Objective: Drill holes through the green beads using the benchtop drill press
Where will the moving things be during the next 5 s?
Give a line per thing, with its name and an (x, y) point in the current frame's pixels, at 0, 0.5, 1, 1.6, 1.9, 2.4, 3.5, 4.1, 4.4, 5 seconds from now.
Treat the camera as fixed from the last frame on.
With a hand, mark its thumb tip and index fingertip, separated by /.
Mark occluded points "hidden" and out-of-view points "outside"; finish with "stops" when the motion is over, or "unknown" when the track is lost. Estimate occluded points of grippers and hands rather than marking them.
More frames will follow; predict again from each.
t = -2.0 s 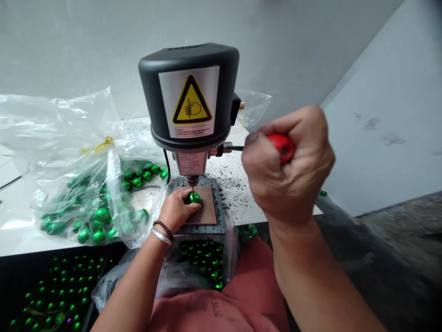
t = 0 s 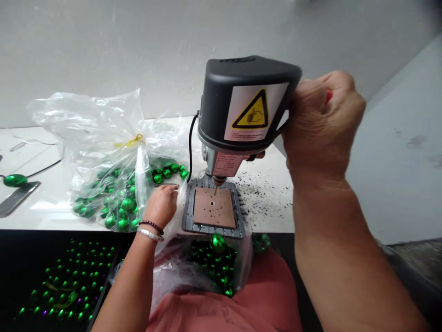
red-handled drill press lever: (325, 98) (327, 98) (331, 99) (335, 100) (337, 102) (319, 89) (324, 90) (339, 138) (315, 187) (302, 199)
shiny green bead: hidden hidden (164, 181) (196, 196) (201, 197) (203, 198) (212, 200) stops
left hand: (177, 194)/(179, 192) (160, 209)/(168, 201) (173, 184)/(169, 179) (194, 194)/(193, 192) (202, 198)/(199, 189) (203, 198)/(200, 191) (215, 205)/(213, 192) (217, 207)/(216, 198) stops
right hand: (305, 81)/(304, 108) (310, 78)/(298, 107) (313, 78)/(301, 107) (321, 77)/(311, 108) (323, 78)/(317, 107) (306, 66)/(307, 99) (310, 65)/(313, 97) (315, 122)/(317, 140) (292, 173)/(297, 176) (282, 188)/(285, 185)

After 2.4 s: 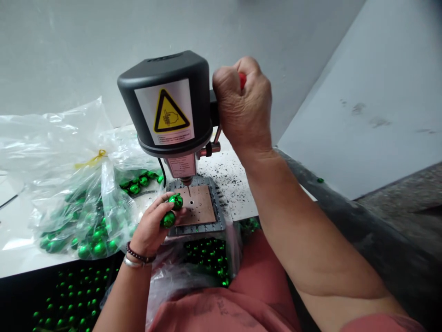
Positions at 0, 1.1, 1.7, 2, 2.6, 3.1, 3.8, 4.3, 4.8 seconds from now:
red-handled drill press lever: (240, 82) (244, 82) (257, 128) (252, 176) (248, 188) (254, 163) (258, 119) (257, 124) (250, 91)
shiny green bead: (176, 202) (190, 200) (193, 200) (192, 200) (192, 200) (192, 200) hidden hidden hidden
shiny green bead: (168, 219) hidden hidden hidden hidden hidden (174, 227) (170, 211) (182, 202)
left hand: (175, 202)/(174, 194) (193, 204)/(190, 192) (195, 206)/(194, 197) (194, 207)/(193, 199) (193, 208)/(194, 199) (194, 207)/(194, 198) (158, 198)/(180, 205) (174, 213)/(173, 208) (187, 206)/(183, 198)
right hand: (222, 62)/(234, 92) (224, 60)/(238, 89) (235, 115)/(243, 131) (233, 165)/(238, 167) (231, 180)/(233, 177) (237, 157)/(236, 163) (235, 102)/(241, 119) (236, 110)/(241, 123) (227, 75)/(241, 98)

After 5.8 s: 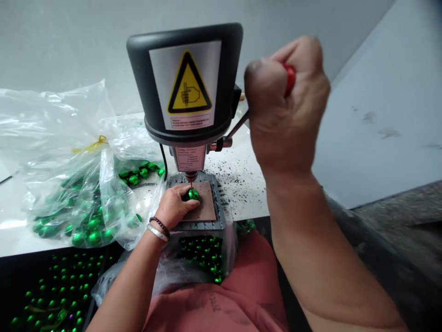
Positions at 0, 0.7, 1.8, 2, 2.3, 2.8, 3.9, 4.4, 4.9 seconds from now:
red-handled drill press lever: (286, 79) (271, 178) (286, 103) (274, 70) (275, 72) (278, 71) stops
shiny green bead: (193, 195) (193, 195) (192, 196) (193, 213) (203, 266) hidden hidden hidden hidden
shiny green bead: hidden hidden hidden hidden hidden hidden (158, 215) (170, 225) (165, 220)
left hand: (197, 201)/(197, 195) (198, 201)/(195, 195) (196, 203)/(195, 194) (197, 225)/(198, 207) (157, 177)/(162, 174) (167, 174)/(173, 169) (166, 197)/(170, 187) (182, 208)/(181, 194) (177, 198)/(176, 195)
right hand: (259, 63)/(268, 87) (250, 170)/(251, 168) (259, 90)/(260, 112) (247, 52)/(252, 81) (248, 54)/(252, 83) (253, 51)/(254, 80) (252, 48)/(254, 79) (253, 45)/(256, 78) (255, 45)/(260, 77)

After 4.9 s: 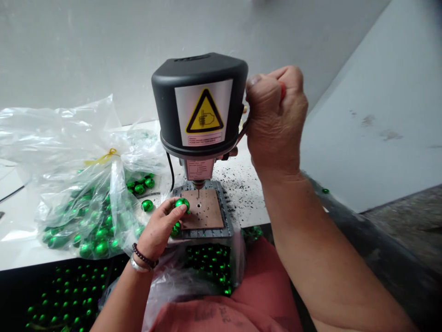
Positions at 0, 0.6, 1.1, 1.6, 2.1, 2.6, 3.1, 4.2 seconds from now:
red-handled drill press lever: (280, 92) (281, 92) (285, 93) (281, 180) (274, 192) (265, 203) (293, 125) (294, 131)
shiny green bead: (182, 206) (191, 201) (200, 201) (200, 202) (200, 203) (199, 203) (200, 231) hidden
shiny green bead: (175, 228) hidden hidden hidden hidden hidden hidden (186, 208)
left hand: (185, 206)/(184, 203) (199, 204)/(194, 197) (204, 207)/(199, 195) (204, 208)/(204, 202) (204, 209)/(203, 204) (204, 209)/(202, 203) (206, 243)/(205, 228) (191, 206)/(187, 197)
right hand: (258, 73)/(263, 97) (262, 72)/(264, 96) (265, 73)/(265, 98) (261, 167)/(266, 172) (256, 185)/(259, 184) (250, 194)/(247, 200) (279, 108)/(269, 127) (276, 115)/(267, 130)

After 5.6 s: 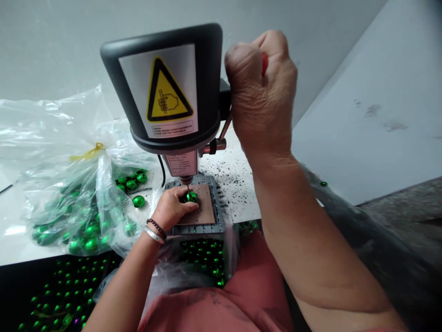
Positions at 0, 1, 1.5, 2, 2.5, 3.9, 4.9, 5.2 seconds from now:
red-handled drill press lever: (262, 64) (261, 187) (257, 194) (270, 87) (267, 76) (274, 78) (277, 87) (278, 91)
shiny green bead: (191, 196) (185, 199) (183, 201) (181, 202) (176, 292) hidden hidden hidden
shiny green bead: hidden hidden hidden hidden hidden (164, 192) (189, 197) (191, 197)
left hand: (197, 204)/(196, 191) (196, 205)/(195, 194) (195, 205)/(193, 192) (193, 207)/(191, 194) (146, 186)/(146, 180) (169, 195)/(167, 184) (191, 204)/(190, 189) (193, 202)/(192, 189)
right hand: (235, 39)/(252, 72) (239, 178)/(238, 176) (239, 186)/(233, 188) (247, 75)/(247, 104) (247, 57)/(238, 88) (249, 56)/(246, 88) (251, 68)/(252, 92) (253, 76)/(254, 97)

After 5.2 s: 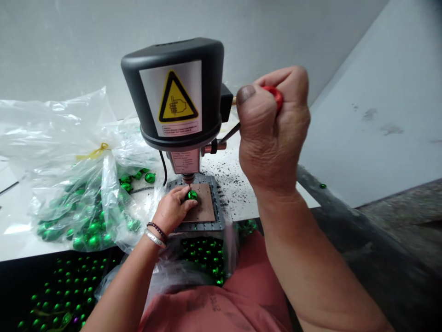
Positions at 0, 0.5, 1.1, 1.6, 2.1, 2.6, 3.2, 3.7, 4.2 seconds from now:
red-handled drill press lever: (273, 98) (266, 146) (256, 188) (266, 161) (266, 96) (270, 101) (271, 98) (267, 77) (263, 164)
shiny green bead: hidden hidden hidden hidden hidden (171, 204) (185, 194) (192, 196) (192, 198)
left hand: (194, 201)/(193, 188) (195, 202)/(192, 189) (196, 203)/(192, 190) (195, 203)/(194, 192) (184, 210)/(188, 210) (173, 202)/(173, 199) (189, 195)/(187, 190) (194, 202)/(192, 192) (195, 203)/(194, 193)
right hand: (251, 84)/(252, 102) (250, 143)/(242, 150) (235, 176)/(231, 177) (241, 148)/(237, 154) (241, 77)/(246, 107) (243, 82)/(248, 108) (244, 81)/(257, 104) (241, 60)/(259, 88) (243, 152)/(243, 160)

